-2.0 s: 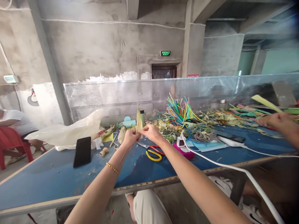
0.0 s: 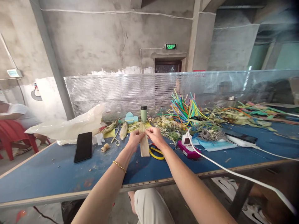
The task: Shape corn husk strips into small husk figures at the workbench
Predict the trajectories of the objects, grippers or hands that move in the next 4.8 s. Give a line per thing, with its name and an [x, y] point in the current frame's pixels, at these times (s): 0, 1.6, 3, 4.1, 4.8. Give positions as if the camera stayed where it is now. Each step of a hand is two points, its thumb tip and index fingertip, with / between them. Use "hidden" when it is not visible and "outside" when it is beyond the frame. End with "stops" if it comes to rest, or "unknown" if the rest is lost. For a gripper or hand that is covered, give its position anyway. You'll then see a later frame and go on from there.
wide pale corn husk: [144, 141] [142, 143] hidden [131, 146] [133, 146]
thin corn husk strip: hidden hidden [145, 144] [142, 138] [144, 137]
right hand: [145, 130]/[146, 134] [144, 127]/[144, 130] [147, 125]/[147, 127] [142, 132]/[144, 135] [143, 131]/[146, 137]

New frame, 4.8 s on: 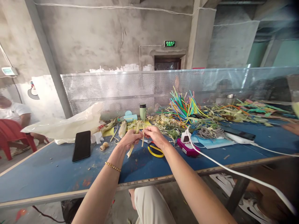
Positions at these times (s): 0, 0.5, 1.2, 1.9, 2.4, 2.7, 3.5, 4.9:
thin corn husk strip: [143, 135] [142, 134] [143, 133] [139, 131] [140, 131] [138, 128] [142, 131] [144, 128]
left hand: [145, 135]/[141, 137] [145, 134]/[140, 137] [145, 133]/[141, 136] [139, 132]/[136, 133] [140, 132]/[138, 133] [139, 129]/[136, 132] [144, 130]/[141, 134] [146, 133]/[143, 134]

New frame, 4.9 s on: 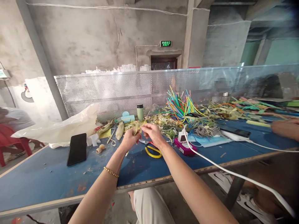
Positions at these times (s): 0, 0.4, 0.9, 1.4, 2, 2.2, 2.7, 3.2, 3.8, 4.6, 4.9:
wide pale corn husk: [131, 141] [132, 140] [137, 135] [139, 136] [131, 144] [132, 142] [131, 143] [135, 139] [135, 138] [130, 133] [133, 143]
thin corn husk strip: [141, 129] [141, 129] [144, 134] [147, 133] [139, 139] [139, 139] [140, 137] [147, 132] [146, 134] [146, 127] [147, 124]
left hand: [142, 133]/[140, 135] [142, 130]/[141, 136] [145, 135]/[143, 139] [145, 138]/[143, 142] [143, 132]/[141, 137] [144, 131]/[140, 137] [144, 132]/[142, 138] [147, 140]/[147, 142] [144, 138]/[146, 140] [139, 131]/[140, 128] [145, 130]/[145, 136]
right hand: [140, 127]/[141, 130] [142, 127]/[141, 128] [149, 123]/[148, 124] [153, 122]/[154, 123] [141, 126]/[144, 131] [140, 128]/[143, 134] [143, 126]/[145, 131] [149, 122]/[152, 127] [148, 122]/[152, 127] unknown

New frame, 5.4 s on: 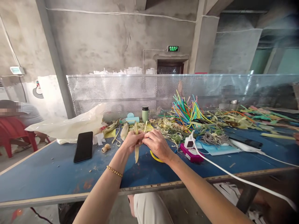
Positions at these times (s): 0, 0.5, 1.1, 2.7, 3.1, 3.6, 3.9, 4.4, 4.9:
thin corn husk strip: [145, 129] [148, 127] [151, 129] [147, 138] [145, 143] [146, 137] [146, 138] [144, 140] [145, 137]
right hand: [144, 141]/[143, 143] [144, 131]/[147, 135] [147, 133]/[151, 136] [151, 136]/[149, 138] [150, 136]/[149, 137] [150, 137]/[147, 137] [149, 139]/[147, 140] [149, 139]/[146, 139] [149, 134]/[147, 136]

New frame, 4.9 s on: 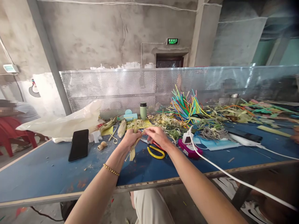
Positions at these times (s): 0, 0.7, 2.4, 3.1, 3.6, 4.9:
wide pale corn husk: [134, 146] [134, 146] [128, 144] [134, 145] [133, 146] [128, 143]
thin corn husk strip: [142, 134] [144, 133] [155, 127] [144, 136] [144, 134] [155, 125]
left hand: [143, 135]/[141, 135] [145, 135]/[141, 136] [139, 127]/[137, 132] [148, 133]/[143, 138] [146, 136]/[143, 137] [136, 135]/[136, 132]
right hand: [146, 130]/[144, 132] [147, 129]/[145, 135] [163, 117]/[161, 122] [145, 129]/[147, 133] [146, 129]/[146, 132] [160, 120]/[159, 121]

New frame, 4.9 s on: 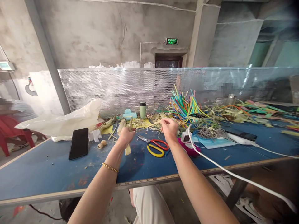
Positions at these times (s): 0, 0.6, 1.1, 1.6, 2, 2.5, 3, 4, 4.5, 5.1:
wide pale corn husk: [128, 142] [133, 134] [138, 132] [139, 131] [138, 127] [136, 126] [137, 123] [136, 122] [132, 125] [136, 127]
thin corn husk strip: [155, 124] [161, 118] hidden hidden hidden hidden hidden hidden hidden hidden
left hand: [136, 134]/[136, 131] [131, 118]/[139, 125] [140, 129]/[141, 126] [142, 130]/[140, 130] [142, 131]/[140, 132] [141, 130]/[138, 133] [142, 132]/[140, 134] [141, 134]/[140, 136] stops
right hand: [160, 119]/[158, 120] [160, 123]/[159, 120] [140, 129]/[140, 131] [138, 133]/[142, 135] [142, 131]/[144, 134] [141, 134]/[143, 137] [142, 134]/[142, 135] [142, 136]/[143, 136] [141, 136]/[141, 136] [141, 132]/[143, 136]

